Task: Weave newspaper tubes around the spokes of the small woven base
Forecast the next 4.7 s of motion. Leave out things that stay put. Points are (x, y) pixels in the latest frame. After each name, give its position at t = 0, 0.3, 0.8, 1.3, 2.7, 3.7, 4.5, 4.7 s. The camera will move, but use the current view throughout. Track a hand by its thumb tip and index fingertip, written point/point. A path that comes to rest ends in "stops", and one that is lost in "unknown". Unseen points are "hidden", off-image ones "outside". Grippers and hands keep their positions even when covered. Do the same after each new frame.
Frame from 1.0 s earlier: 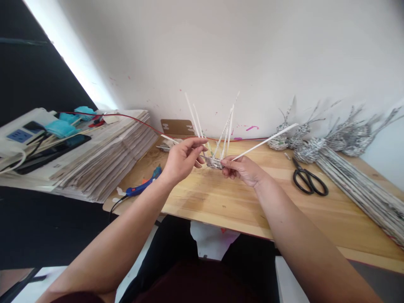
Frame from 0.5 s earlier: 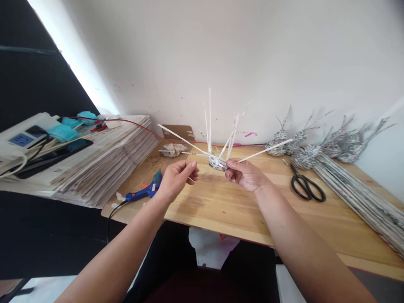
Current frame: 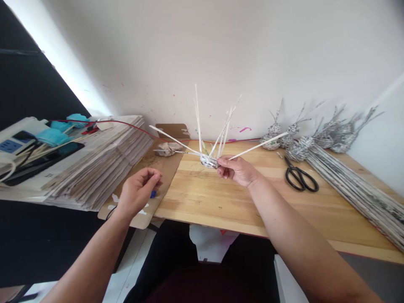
left hand: (160, 174)/(159, 178) (150, 180)/(150, 185) (177, 183)/(177, 197) (210, 167)/(211, 159) (214, 156)/(211, 152) (213, 170)/(210, 158) (212, 170)/(206, 164) (210, 174)/(205, 169)
right hand: (217, 160)/(218, 167) (217, 161)/(219, 167) (221, 158)/(223, 163) (222, 158)/(223, 164) (222, 155)/(223, 162) (220, 156)/(217, 169) (211, 168)/(211, 169) (209, 171)/(212, 174)

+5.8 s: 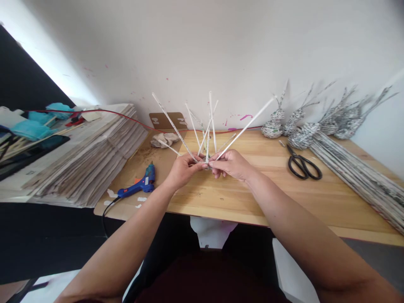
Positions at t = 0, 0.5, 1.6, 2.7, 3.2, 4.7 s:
left hand: (208, 166)/(204, 166) (209, 166)/(206, 164) (205, 162)/(201, 164) (196, 159)/(194, 162) (207, 162)/(202, 165) (132, 192)/(133, 188)
right hand: (207, 164)/(209, 167) (205, 167)/(209, 170) (208, 167)/(207, 166) (212, 160)/(211, 159) (203, 168)/(206, 172) (204, 166)/(208, 170)

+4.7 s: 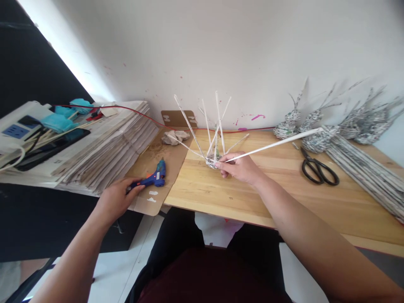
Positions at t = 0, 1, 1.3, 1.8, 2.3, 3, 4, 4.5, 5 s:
blue hot glue gun: (151, 178) (187, 182) (190, 179) (194, 177) (195, 174) (195, 173) (194, 173) (194, 174) (168, 172)
left hand: (145, 186)/(145, 182) (179, 202)/(180, 196) (183, 201)/(185, 198) (190, 192)/(189, 189) (191, 187)/(189, 186) (191, 186)/(189, 186) (191, 186)/(185, 191) (190, 186)/(187, 187) unknown

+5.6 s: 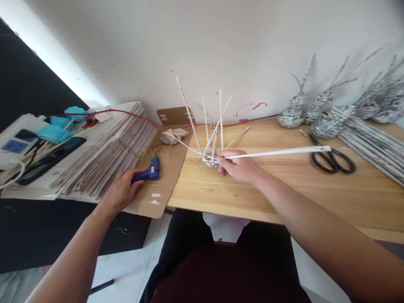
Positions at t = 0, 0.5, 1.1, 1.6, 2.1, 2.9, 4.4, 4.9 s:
small woven newspaper base with spokes: (211, 159) (212, 161) (213, 161) (214, 161) (214, 162) (215, 161) (227, 152) (226, 152)
blue hot glue gun: (148, 173) (153, 164) stops
left hand: (143, 181)/(143, 171) (191, 158)/(198, 151) (208, 157)/(206, 158) (211, 161)/(212, 162) (210, 164)/(211, 165) (215, 164)/(212, 164) (228, 148)/(224, 151) (225, 149)/(225, 151)
right hand: (217, 159)/(220, 169) (216, 166)/(218, 169) (218, 165)/(218, 168) (217, 165)/(218, 168) (218, 167)/(218, 170) (218, 166)/(218, 168) (228, 154)/(230, 157) (227, 154)/(229, 155)

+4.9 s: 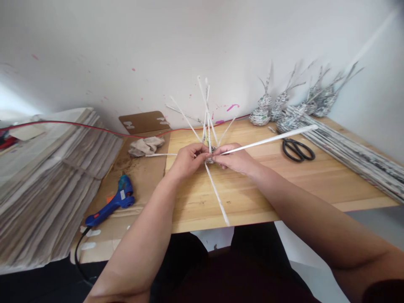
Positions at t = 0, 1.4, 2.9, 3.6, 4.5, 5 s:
left hand: (209, 154)/(209, 156) (212, 155)/(209, 155) (213, 157)/(211, 154) (213, 154)/(207, 157) (215, 153)/(208, 155) (213, 149)/(207, 148)
right hand: (212, 159)/(213, 160) (212, 157)/(215, 158) (213, 157)/(216, 159) (210, 160)/(214, 160) (215, 146)/(214, 138) (217, 139)/(223, 134)

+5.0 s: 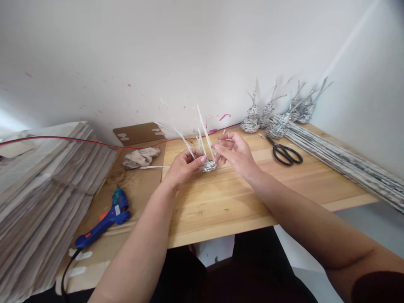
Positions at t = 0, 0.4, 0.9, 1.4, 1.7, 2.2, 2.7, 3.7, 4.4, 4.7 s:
right hand: (212, 148)/(218, 143) (206, 161)/(205, 161) (208, 165)/(209, 168) (206, 165)/(208, 167) (205, 162)/(203, 162) (208, 164)/(208, 167) (209, 167)/(211, 169) (207, 166)/(209, 168) (205, 161)/(208, 165) (205, 162)/(206, 164)

